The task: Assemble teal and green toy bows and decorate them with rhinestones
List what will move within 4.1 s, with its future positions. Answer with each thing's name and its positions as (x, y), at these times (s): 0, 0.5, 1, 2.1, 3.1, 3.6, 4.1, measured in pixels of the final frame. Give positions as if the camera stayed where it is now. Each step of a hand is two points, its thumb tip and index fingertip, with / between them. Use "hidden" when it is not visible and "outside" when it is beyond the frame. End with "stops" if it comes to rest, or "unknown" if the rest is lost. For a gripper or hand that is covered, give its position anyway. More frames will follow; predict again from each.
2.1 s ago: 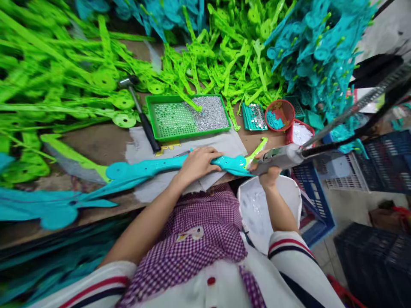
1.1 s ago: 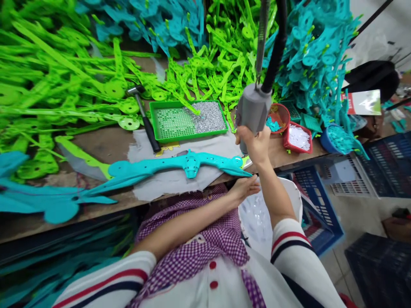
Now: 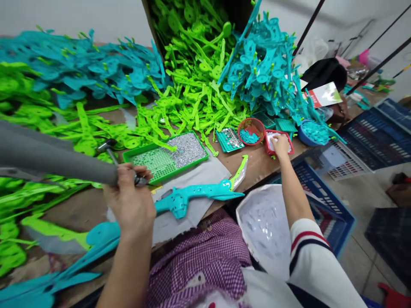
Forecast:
teal and green toy bow: (178, 200) (178, 200) (178, 200) (172, 204) (182, 204) (143, 224) (165, 234)
gray hanging electric screwdriver: (64, 163) (60, 183) (48, 188) outside outside stops
left hand: (126, 170)/(129, 170) (119, 186)/(118, 185) (121, 189)/(121, 188) (89, 199)/(83, 196) (76, 238)/(47, 238) (22, 286)/outside (15, 289)/(38, 258)
right hand: (274, 139)/(274, 138) (279, 137)/(278, 139) (283, 140)/(282, 137) (208, 189)/(207, 183) (131, 249)/(131, 245) unknown

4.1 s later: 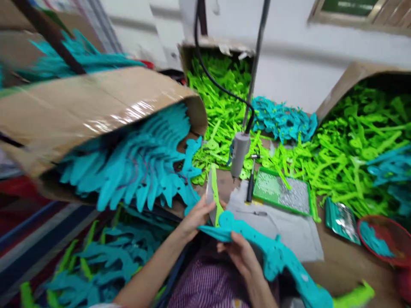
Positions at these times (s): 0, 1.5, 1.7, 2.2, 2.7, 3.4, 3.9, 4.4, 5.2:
teal and green toy bow: (275, 253) (285, 241) (290, 240) (291, 241) (289, 236) (280, 234) (270, 230) (277, 231) (297, 230)
small black-handled hammer: (252, 178) (252, 178) (252, 178) (252, 178) (252, 178) (254, 175) (257, 176) (273, 203) (304, 276)
right hand: (230, 231)/(222, 236) (363, 296)/(371, 292) (362, 295)/(370, 292) (362, 293)/(355, 292) (278, 233)/(274, 229) (249, 180)/(249, 179) (252, 172)/(255, 167) (271, 197)/(271, 186) (302, 283)/(303, 270)

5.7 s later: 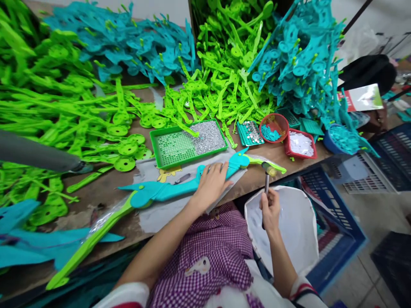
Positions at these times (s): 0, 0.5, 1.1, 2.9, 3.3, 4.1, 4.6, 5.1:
teal and green toy bow: (202, 180) (202, 178) (213, 190) (240, 187) (237, 185) (214, 179) (215, 181) (205, 191)
small black-handled hammer: (250, 185) (263, 176) (296, 167) (296, 167) (296, 167) (264, 176) (265, 192) (274, 188)
left hand: (232, 181)/(231, 166) (232, 177)/(231, 160) (255, 164)/(250, 163) (264, 171)/(261, 167) (264, 163)/(260, 160) (252, 167)/(251, 153) (244, 175)/(248, 153) (228, 192)/(237, 182)

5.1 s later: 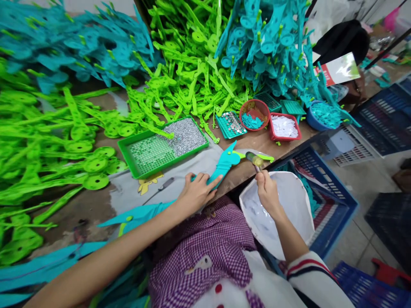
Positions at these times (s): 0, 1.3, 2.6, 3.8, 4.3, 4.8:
teal and green toy bow: (189, 193) (201, 181) (195, 187) (180, 181) (179, 178) (182, 176)
small black-handled hammer: (260, 175) (229, 182) (159, 210) (45, 216) stops
left hand: (215, 189)/(223, 177) (202, 205)/(199, 187) (126, 272)/(125, 268) (1, 303)/outside (84, 252)/(86, 227) (100, 243)/(99, 223)
right hand: (256, 173)/(253, 178) (222, 178)/(222, 187) (128, 227)/(147, 222) (173, 193)/(165, 184) (173, 189)/(167, 183) (172, 188)/(165, 183)

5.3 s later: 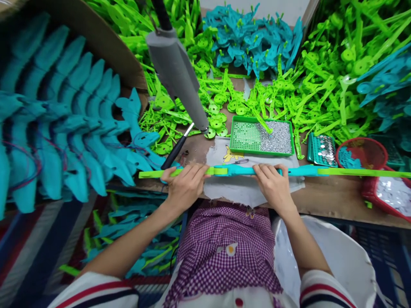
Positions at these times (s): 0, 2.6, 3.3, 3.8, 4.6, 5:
teal and green toy bow: (270, 171) (261, 191) (255, 176) (266, 166) (268, 159) (269, 160)
small black-handled hammer: (184, 138) (225, 202) (214, 158) stops
left hand: (204, 174)/(210, 166) (184, 202)/(191, 201) (160, 190)/(175, 182) unknown
right hand: (255, 175)/(252, 167) (215, 203)/(223, 212) (238, 187)/(238, 172) (252, 171)/(253, 162) (294, 169)/(294, 153) (322, 178)/(322, 173)

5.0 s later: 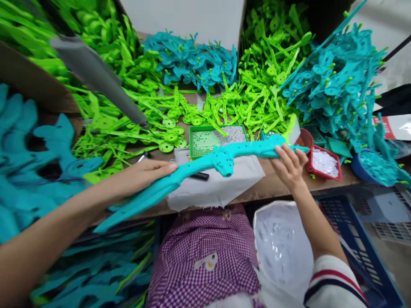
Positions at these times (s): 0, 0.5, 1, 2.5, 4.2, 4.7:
teal and green toy bow: (222, 158) (241, 156) (238, 179) (235, 170) outside outside
left hand: (175, 170)/(173, 177) (168, 163)/(178, 153) (177, 188)/(186, 173) (209, 186)/(217, 162) unknown
right hand: (269, 164)/(268, 160) (302, 165)/(299, 156) (289, 183)/(286, 175) (237, 174)/(233, 166) (144, 263)/(144, 269) (116, 282)/(104, 284)

